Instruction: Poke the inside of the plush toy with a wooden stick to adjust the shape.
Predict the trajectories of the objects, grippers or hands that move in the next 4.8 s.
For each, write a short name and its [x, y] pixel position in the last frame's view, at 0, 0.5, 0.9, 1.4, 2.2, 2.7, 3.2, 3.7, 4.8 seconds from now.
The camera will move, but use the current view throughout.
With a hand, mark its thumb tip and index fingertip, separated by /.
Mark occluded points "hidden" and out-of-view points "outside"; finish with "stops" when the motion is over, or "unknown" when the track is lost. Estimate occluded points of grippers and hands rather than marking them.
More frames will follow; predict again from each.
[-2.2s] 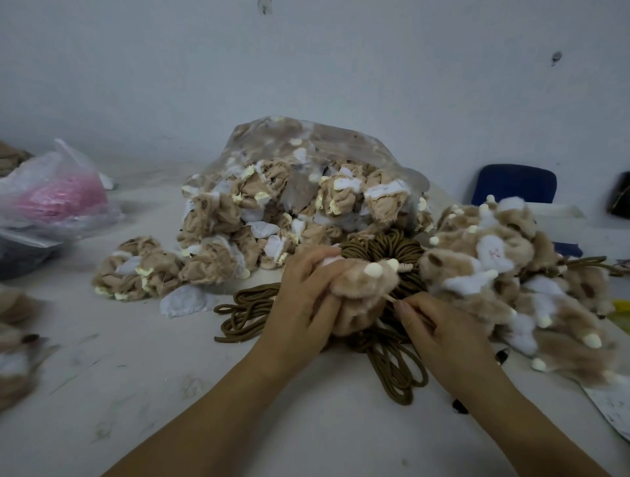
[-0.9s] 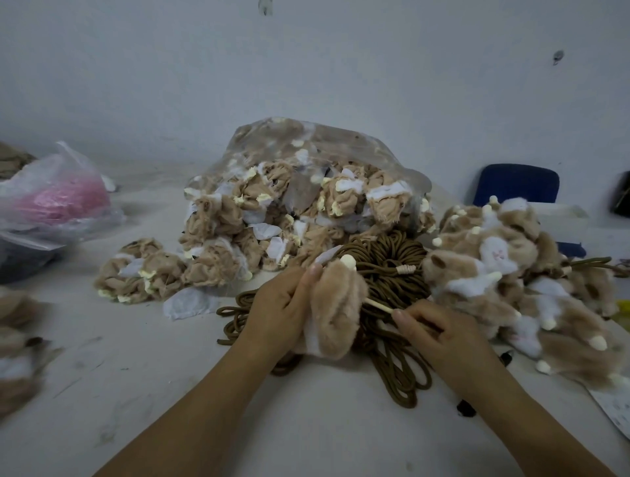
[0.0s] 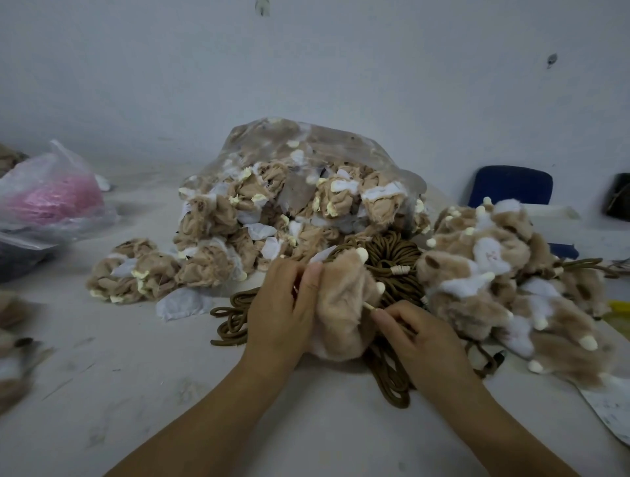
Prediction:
tan and white plush toy: [342, 306] [347, 295] [367, 283] [358, 298] [356, 296] [343, 295] [348, 299] [352, 318] [342, 311]
thin wooden stick: [371, 308] [379, 325] hidden hidden [380, 298] [378, 303] [378, 304] hidden [371, 312]
left hand: [314, 262]/[317, 280] [315, 283]/[332, 260] [345, 297]/[348, 275] [333, 290]/[342, 270] [331, 285]/[328, 263] [314, 277]/[317, 258] [323, 279]/[331, 260] [346, 281]/[349, 282] [314, 284]/[332, 276]
right hand: [379, 315]/[376, 329] [382, 313]/[383, 328] [396, 308]/[399, 330] [391, 314]/[396, 338] [395, 310]/[399, 335] [390, 311]/[396, 336] [391, 312]/[395, 336] [370, 317]/[381, 345] [385, 322]/[389, 339]

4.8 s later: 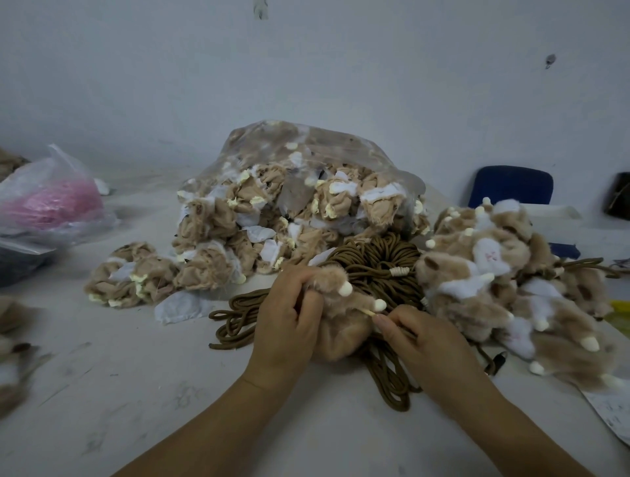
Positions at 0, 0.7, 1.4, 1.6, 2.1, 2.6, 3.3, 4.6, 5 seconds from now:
tan and white plush toy: [340, 313] [366, 289] [335, 299] [339, 300] [343, 308] [361, 303] [338, 299] [353, 304] [358, 299]
thin wooden stick: [369, 314] [381, 296] [364, 309] [375, 300] [369, 311] [380, 300] [366, 306] [372, 309] hidden
left hand: [312, 286]/[330, 278] [348, 288]/[360, 272] [309, 272]/[322, 264] [312, 275]/[325, 266] [319, 279]/[334, 272] [341, 295]/[345, 282] [310, 273]/[322, 270] [323, 287]/[329, 272] [329, 290]/[335, 269]
right hand: [383, 324]/[388, 341] [390, 306]/[391, 332] [381, 321]/[384, 337] [389, 313]/[390, 330] [381, 319]/[385, 335] [388, 309]/[391, 337] [381, 319]/[385, 337] [377, 312]/[380, 341] [378, 308]/[382, 337]

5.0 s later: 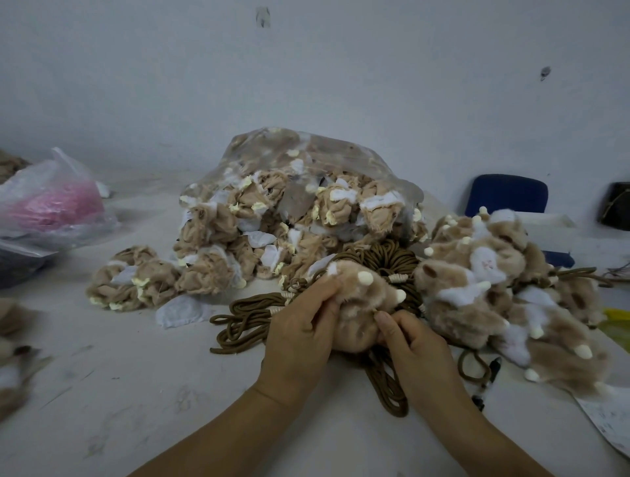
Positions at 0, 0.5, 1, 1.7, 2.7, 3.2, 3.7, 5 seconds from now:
tan and white plush toy: [358, 305] [370, 296] [362, 298] [334, 292] [345, 294] [351, 295] [359, 317] [365, 312]
left hand: [330, 296]/[336, 275] [343, 291]/[356, 296] [329, 279]/[370, 318] [317, 276]/[324, 277] [319, 278]/[334, 284] [324, 282]/[319, 281] [342, 300]/[359, 277] [344, 303]/[360, 285]

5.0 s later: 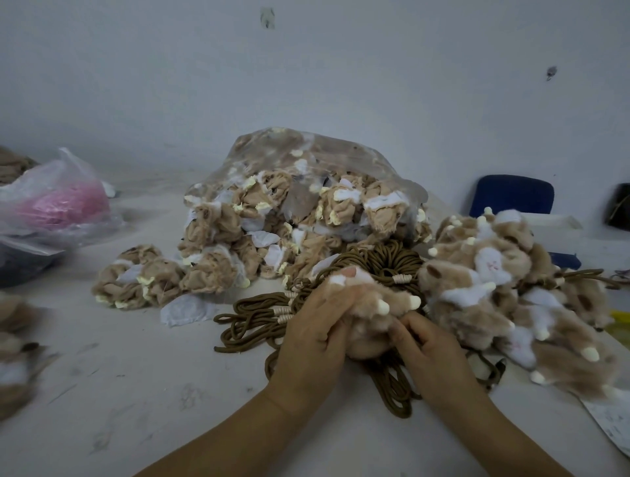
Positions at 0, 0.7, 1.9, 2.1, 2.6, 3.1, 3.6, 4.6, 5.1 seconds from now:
tan and white plush toy: [368, 312] [372, 308] [369, 313] [364, 314] [346, 306] [365, 330] [383, 326] [377, 312] [371, 317]
thin wooden stick: hidden hidden hidden hidden [373, 315] [387, 299] [399, 297] [404, 286] [384, 302]
left hand: [348, 303]/[363, 284] [346, 292]/[353, 277] [341, 289]/[355, 273] [332, 287]/[345, 277] [310, 277]/[322, 272] [341, 294]/[353, 288] [374, 307]/[389, 342] [365, 318]/[366, 318] [369, 320]/[372, 323]
right hand: [385, 322]/[395, 348] [391, 320]/[396, 342] [389, 323]/[391, 342] [383, 324]/[384, 341] [386, 326]/[395, 348] [370, 325]/[368, 300] [394, 321]/[385, 309] [386, 311]/[389, 323] [378, 322]/[379, 333]

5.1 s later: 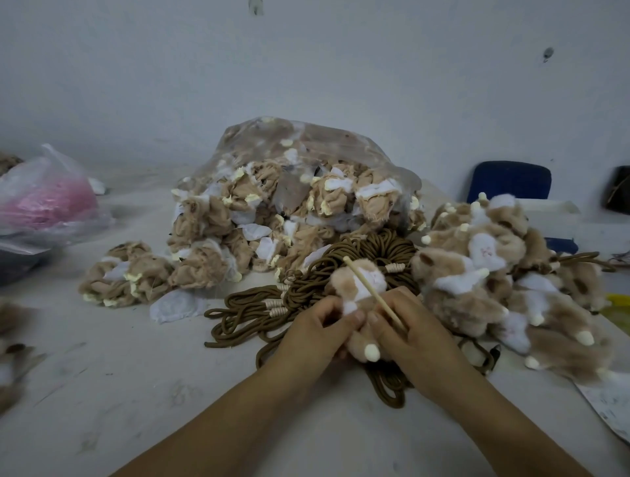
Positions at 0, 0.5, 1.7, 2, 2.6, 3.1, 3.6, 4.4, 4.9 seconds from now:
tan and white plush toy: [362, 308] [364, 313] [361, 313] [359, 308] [322, 282] [311, 276] [337, 284] [336, 286] [336, 290]
thin wooden stick: [374, 292] [365, 289] [351, 306] [360, 289] [378, 270] [366, 300] hidden hidden hidden
left hand: [360, 311]/[363, 314] [355, 304]/[358, 314] [349, 313]/[357, 318] [358, 315]/[364, 312] [304, 283]/[317, 275] [297, 287]/[308, 274] [318, 285]/[328, 274] [314, 282]/[321, 278] [313, 278]/[323, 279]
right hand: [368, 313]/[370, 323] [366, 312]/[367, 327] [362, 320]/[375, 332] [366, 310]/[371, 320] [406, 294]/[399, 316] [392, 311]/[390, 323] [388, 309]/[385, 318] [385, 312]/[382, 323] [386, 313]/[383, 326]

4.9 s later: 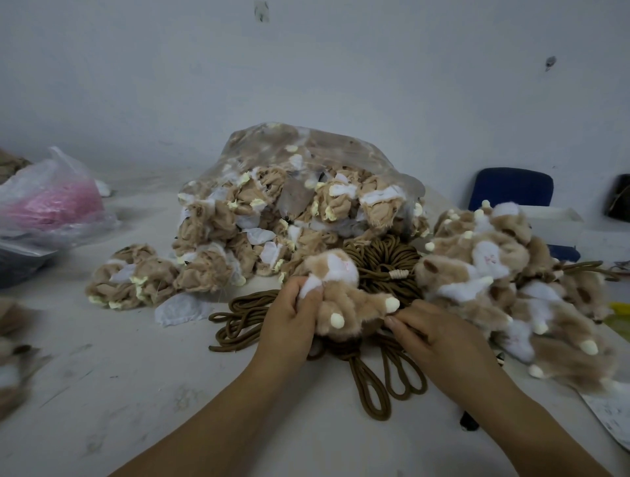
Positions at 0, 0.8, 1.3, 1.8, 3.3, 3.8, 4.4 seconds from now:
tan and white plush toy: [342, 296] [351, 313] [351, 330] [338, 324] [341, 322] [346, 308] [355, 314]
left hand: [318, 284]/[328, 286] [340, 278]/[343, 256] [347, 286]/[353, 300] [317, 275]/[344, 300] [313, 272]/[332, 274] [312, 275]/[326, 276] [323, 276]/[340, 272]
right hand: [391, 320]/[387, 334] [385, 316]/[376, 329] [383, 322]/[385, 345] [394, 319]/[386, 334] [381, 324]/[390, 345] [378, 324]/[386, 354] [384, 323]/[388, 347]

